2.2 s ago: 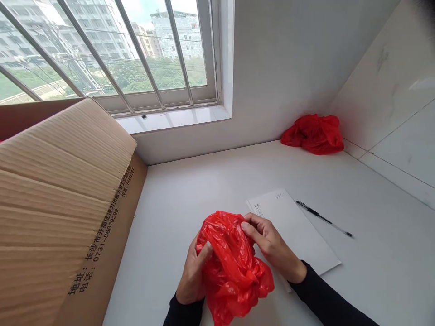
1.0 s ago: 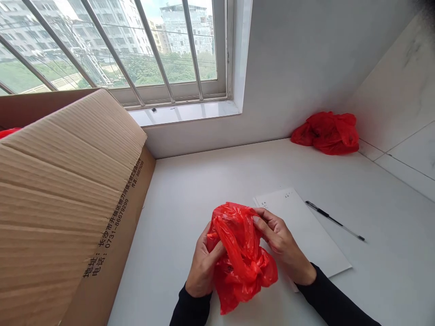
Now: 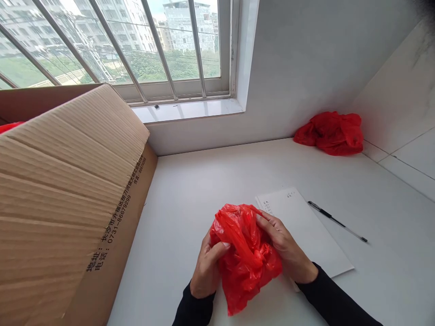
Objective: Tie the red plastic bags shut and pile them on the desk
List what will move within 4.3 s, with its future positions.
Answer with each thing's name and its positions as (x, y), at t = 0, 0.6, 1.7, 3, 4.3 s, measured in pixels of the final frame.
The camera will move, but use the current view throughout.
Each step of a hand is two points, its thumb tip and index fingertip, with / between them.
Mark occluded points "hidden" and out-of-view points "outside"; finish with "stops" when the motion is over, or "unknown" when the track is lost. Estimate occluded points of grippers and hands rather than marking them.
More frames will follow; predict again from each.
knotted red plastic bag: (243, 254) (243, 260) (236, 252) (233, 241) (224, 223)
left hand: (229, 239)/(232, 235) (236, 244)/(235, 249) (235, 243)/(232, 243) (227, 230)/(225, 222) (231, 233)/(223, 218)
right hand: (255, 215)/(244, 212) (252, 236)/(244, 224) (246, 233)/(236, 223) (253, 219)/(235, 210) (245, 234)/(237, 217)

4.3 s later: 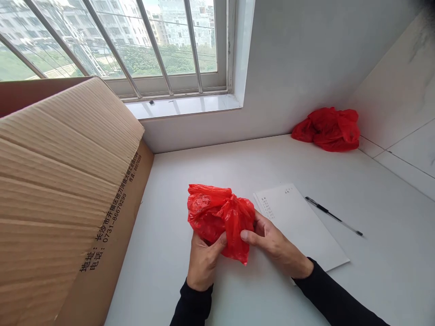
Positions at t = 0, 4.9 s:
right hand: (242, 231)/(234, 214) (343, 107)/(319, 95)

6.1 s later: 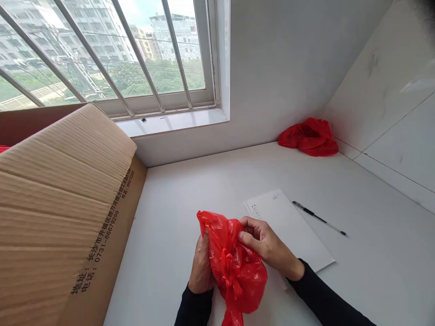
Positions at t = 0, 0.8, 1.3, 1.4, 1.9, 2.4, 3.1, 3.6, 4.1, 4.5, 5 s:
knotted red plastic bag: (235, 263) (230, 246) (225, 247) (228, 246) (232, 241) (231, 245) (228, 249) (237, 232) (235, 236) (235, 236) (217, 230)
left hand: (215, 230)/(222, 237) (207, 231)/(215, 232) (209, 230)/(217, 229) (207, 230)/(219, 232) (220, 237)/(224, 226) (220, 236)/(223, 234) (219, 234)/(222, 231) (223, 240)/(219, 215) (218, 233)/(221, 222) (223, 240)/(231, 232) (207, 230)/(211, 221)
right hand: (237, 233)/(230, 236) (239, 226)/(232, 218) (236, 235)/(232, 223) (238, 228)/(236, 226) (246, 220)/(242, 217) (241, 227)/(239, 210) (239, 239)/(232, 212) (246, 222)/(240, 207) (243, 224)/(236, 210) (240, 228)/(238, 210) (237, 234)/(230, 209)

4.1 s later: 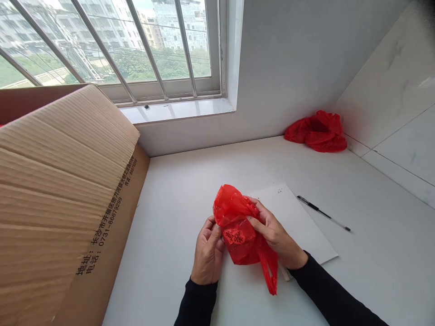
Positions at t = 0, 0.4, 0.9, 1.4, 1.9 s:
knotted red plastic bag: (239, 225) (239, 225) (221, 219) (228, 218) (225, 222)
left hand: (222, 222)/(224, 212) (226, 229)/(235, 222) (210, 218)/(214, 211) (230, 226)/(225, 212) (215, 220)/(224, 226)
right hand: (248, 214)/(240, 200) (245, 218)/(242, 200) (241, 223)/(235, 199) (246, 214)/(237, 201) (242, 219)/(231, 209)

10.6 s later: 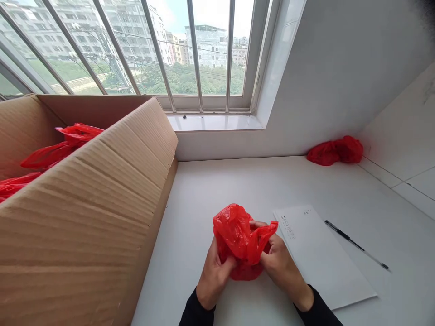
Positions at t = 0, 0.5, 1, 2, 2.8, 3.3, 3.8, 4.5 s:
knotted red plastic bag: (239, 241) (244, 258) (238, 256) (237, 247) (238, 247) (236, 248) (237, 242) (238, 237)
left hand: (241, 250)/(236, 231) (235, 253)/(236, 238) (231, 253)/(234, 247) (226, 237)/(234, 234) (232, 243)/(236, 234) (221, 239)/(227, 236) (223, 246)/(215, 252) (237, 245)/(228, 231)

